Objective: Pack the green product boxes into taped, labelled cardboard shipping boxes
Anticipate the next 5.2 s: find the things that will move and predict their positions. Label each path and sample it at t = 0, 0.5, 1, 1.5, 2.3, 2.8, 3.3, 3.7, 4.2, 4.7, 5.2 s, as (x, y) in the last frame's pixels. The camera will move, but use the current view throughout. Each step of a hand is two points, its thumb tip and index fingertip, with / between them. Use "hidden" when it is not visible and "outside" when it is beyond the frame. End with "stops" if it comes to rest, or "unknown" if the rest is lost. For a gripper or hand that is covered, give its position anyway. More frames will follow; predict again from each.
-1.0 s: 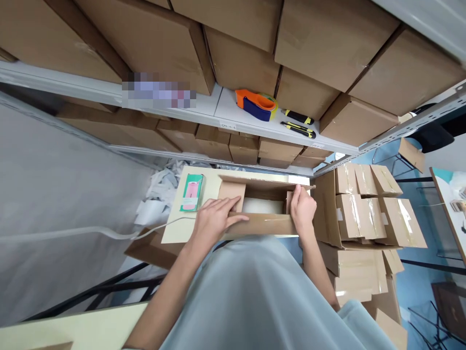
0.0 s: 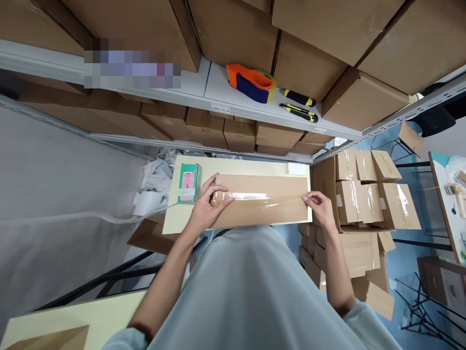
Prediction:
long brown cardboard box: (261, 200) (259, 195) (258, 192) (254, 198) (185, 214) stops
orange and blue tape dispenser: (250, 83) (250, 83) (250, 83) (250, 83) (250, 83) (237, 85) (230, 128) (282, 171) (251, 192) (263, 203) (258, 221)
left hand: (232, 195)/(226, 192) (231, 195)/(226, 190) (233, 195)/(227, 189) (227, 199)/(226, 189) (225, 122)/(234, 120) (197, 137)/(201, 134) (194, 175)/(210, 172) (199, 268)/(202, 269) unknown
right hand: (304, 197)/(307, 198) (303, 198)/(307, 193) (302, 198)/(302, 191) (299, 199)/(302, 193) (266, 114)/(268, 107) (242, 103)/(235, 85) (216, 158)/(219, 139) (239, 255)/(227, 200) (236, 226)/(234, 235) (240, 230)/(246, 246) (232, 241)/(259, 260)

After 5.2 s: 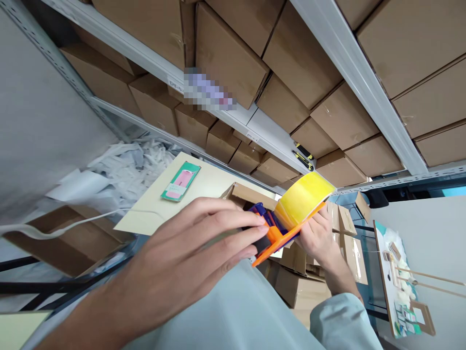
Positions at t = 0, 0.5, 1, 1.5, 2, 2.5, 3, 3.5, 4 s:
orange and blue tape dispenser: (290, 219) (290, 219) (298, 224) (301, 227) (301, 227) (291, 235) (295, 237) (297, 241) (294, 240)
left hand: (244, 246)/(262, 235) (241, 243)/(257, 243) (264, 250)/(290, 226) (262, 259)/(294, 239) (245, 258)/(282, 241) (268, 208)/(282, 197) (281, 216)/(291, 209) (285, 237)/(296, 204) (279, 266)/(295, 208)
right hand: (293, 217)/(297, 237) (297, 219)/(298, 235) (304, 224)/(300, 237) (302, 228)/(299, 241) (299, 226)/(300, 241) (293, 231)/(291, 237) (295, 232)/(293, 237) (290, 236)/(292, 239) (286, 234)/(290, 238)

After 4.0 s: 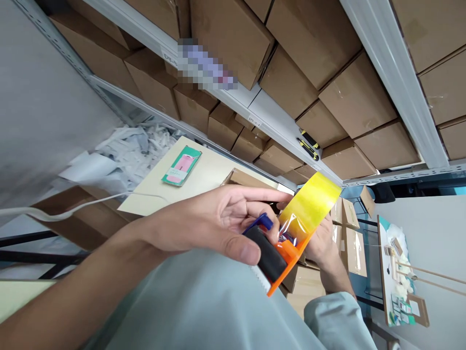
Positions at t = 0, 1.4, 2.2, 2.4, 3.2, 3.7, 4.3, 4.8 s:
orange and blue tape dispenser: (291, 232) (281, 221) (279, 216) (273, 225) (257, 236) (248, 256) (254, 260) (257, 267)
left hand: (268, 265)/(294, 196) (214, 226)/(255, 215) (206, 223)/(248, 226) unknown
right hand: (284, 224)/(288, 229) (289, 216)/(289, 232) (289, 214)/(288, 230) (285, 218)/(286, 238) (271, 243)/(264, 248) (254, 273)/(258, 273) (264, 262)/(266, 268) (271, 249)/(274, 265)

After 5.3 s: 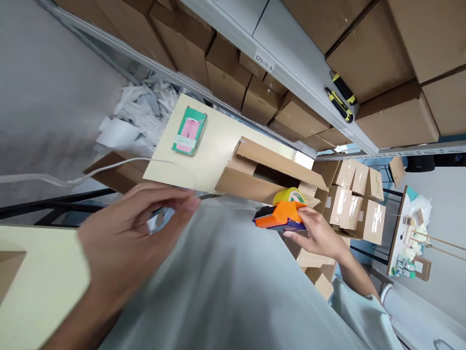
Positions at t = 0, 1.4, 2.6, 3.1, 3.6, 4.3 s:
long brown cardboard box: (271, 177) (259, 176) (267, 175) (266, 174) (268, 177) (280, 189)
orange and blue tape dispenser: (282, 212) (275, 181) (325, 200) (338, 203) (324, 196) (340, 77)
left hand: (191, 201)/(186, 192) (219, 162)/(212, 152) (240, 160)/(235, 159) (249, 166)/(241, 167) (251, 167)/(241, 151) (326, 125)/(339, 89)
right hand: (284, 232)/(290, 227) (276, 197)/(283, 196) (341, 184)/(351, 196) (353, 191)/(357, 209) (321, 202)/(322, 201) (341, 104)/(344, 87)

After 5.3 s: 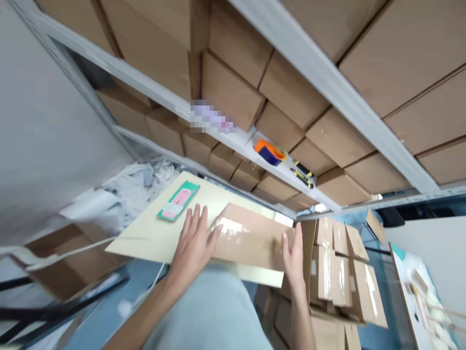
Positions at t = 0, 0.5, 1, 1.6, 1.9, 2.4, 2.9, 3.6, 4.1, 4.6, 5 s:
long brown cardboard box: (250, 238) (254, 237) (252, 239) (233, 227) (233, 230) (232, 222) (238, 234) (229, 248) outside hidden hidden
left hand: (220, 227)/(208, 205) (240, 226)/(226, 210) (221, 210)/(232, 221) (194, 220)/(199, 225) (200, 227)/(193, 232) (188, 201)/(195, 210) (190, 222)/(193, 222) (159, 247)/(166, 239) unknown
right hand: (286, 234)/(298, 222) (285, 239)/(300, 235) (301, 241)/(279, 239) (269, 252)/(268, 243) (258, 252)/(260, 248) (278, 236)/(266, 234) (284, 253)/(276, 251) (284, 261)/(280, 273) (189, 325)/(213, 312) unknown

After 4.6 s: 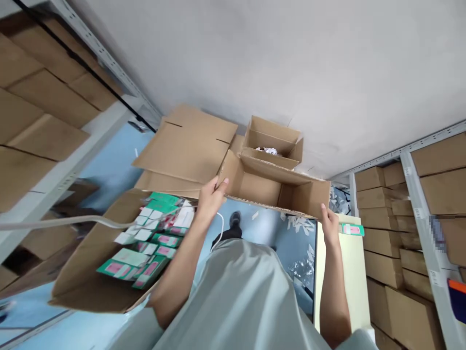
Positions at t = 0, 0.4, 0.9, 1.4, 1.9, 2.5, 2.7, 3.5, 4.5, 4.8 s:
long brown cardboard box: (273, 187) (263, 174) stops
small crumpled clear plastic wrap: hidden hidden hidden hidden hidden hidden hidden (287, 176) (267, 183) (267, 183)
left hand: (229, 180)/(230, 180) (223, 168)/(226, 168) (244, 152)/(241, 135) (245, 145)/(249, 145) (244, 146)/(248, 144) (244, 148)/(249, 146) (244, 148)/(249, 146) (246, 146)/(250, 144) stops

